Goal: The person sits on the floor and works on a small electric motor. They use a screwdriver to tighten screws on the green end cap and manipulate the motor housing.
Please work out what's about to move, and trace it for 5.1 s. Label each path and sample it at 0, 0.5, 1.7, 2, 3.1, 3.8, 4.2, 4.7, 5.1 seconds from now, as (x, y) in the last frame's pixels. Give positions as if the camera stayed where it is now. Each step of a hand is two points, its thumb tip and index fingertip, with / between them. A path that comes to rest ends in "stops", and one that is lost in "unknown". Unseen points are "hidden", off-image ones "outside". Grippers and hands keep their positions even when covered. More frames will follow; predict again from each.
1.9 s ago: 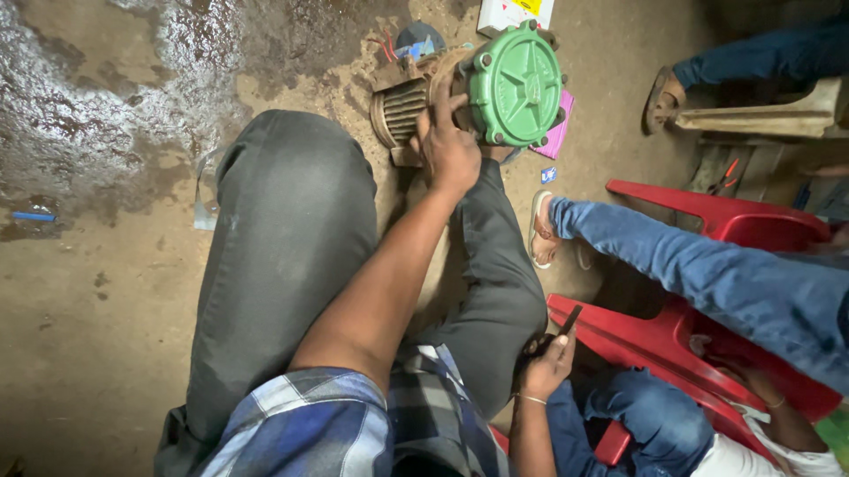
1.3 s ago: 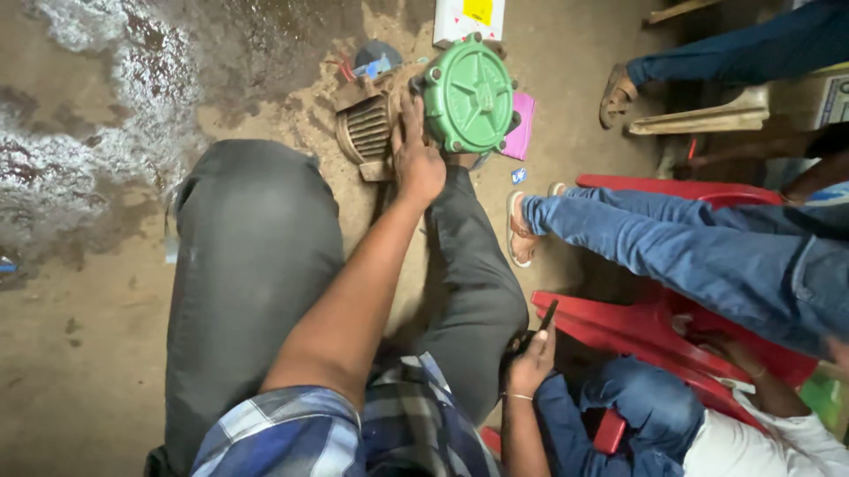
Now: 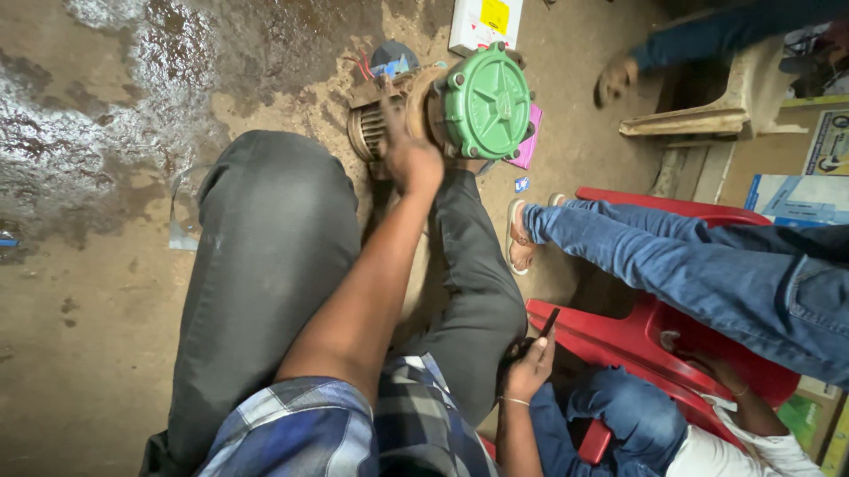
left hand: (428, 138)/(384, 86) (464, 173)/(423, 119) (455, 171)/(402, 125) (447, 168)/(399, 116) (442, 143)/(429, 82) (434, 139)/(404, 79) (454, 146)/(426, 81) (429, 43)/(426, 39) (449, 54)/(429, 27)

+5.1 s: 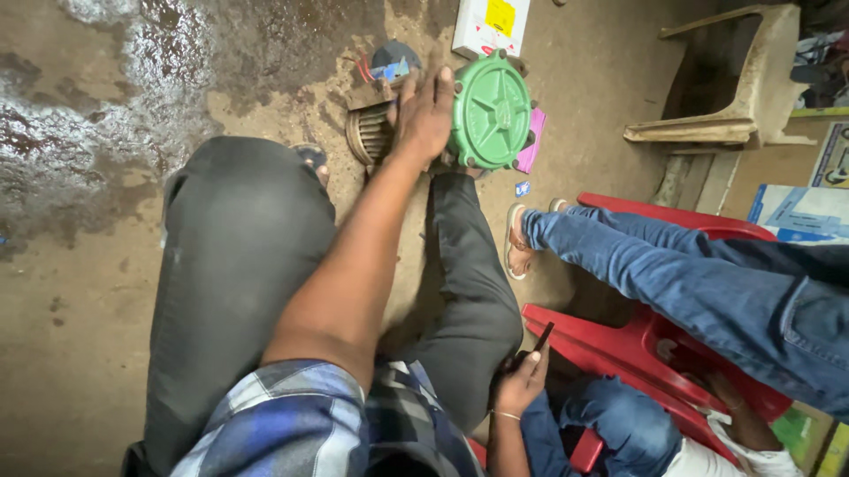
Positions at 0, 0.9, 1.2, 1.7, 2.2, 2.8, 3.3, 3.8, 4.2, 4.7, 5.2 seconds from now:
electric motor with green end cap: (471, 117) (471, 117) (466, 122) (453, 114) (448, 115) (442, 115) (433, 113) (433, 114) (432, 114) stops
flat metal hand tool: (543, 341) (455, 262) (454, 266) (526, 140) (476, 175) (423, 196) (415, 186) (391, 198) (429, 204) (423, 190) (433, 185)
left hand: (449, 61)/(430, 31) (432, 29)/(426, 3) (513, 86)/(503, 54) (502, 97)/(480, 65) unknown
right hand: (535, 352)/(543, 336) (459, 272)/(454, 254) (456, 272)/(452, 254) (538, 133)/(529, 123) (480, 177)/(473, 164) (423, 203)/(421, 190) (416, 200)/(408, 189) (396, 207)/(390, 203) (429, 216)/(428, 198) (424, 203)/(424, 190) (433, 198)/(432, 185)

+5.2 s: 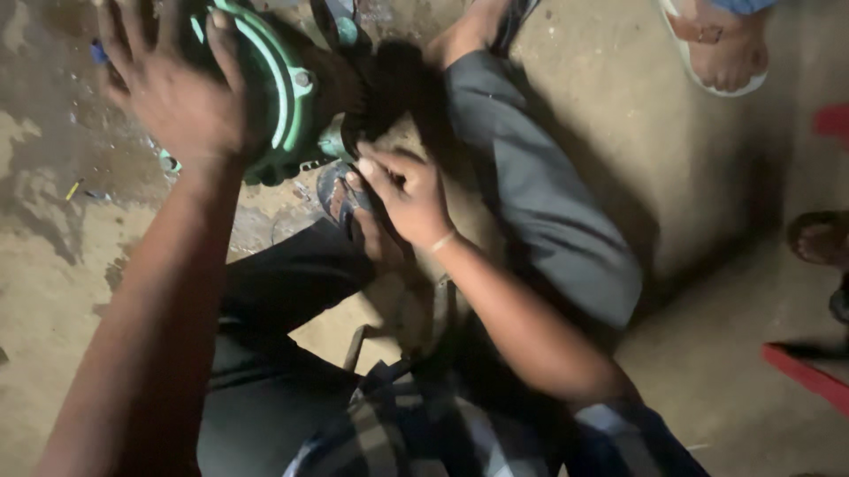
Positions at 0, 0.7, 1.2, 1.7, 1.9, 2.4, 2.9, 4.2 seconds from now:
flat metal hand tool: (356, 154) (354, 152) (353, 159) (355, 151) (353, 158) (360, 136) (409, 140) (382, 144)
right hand: (365, 170)/(361, 151) (361, 161)/(357, 141) (365, 162)/(360, 143) (362, 161)/(358, 142) (363, 158)/(357, 142) (364, 156)/(361, 141) (409, 149)/(408, 129) (381, 153)/(380, 140)

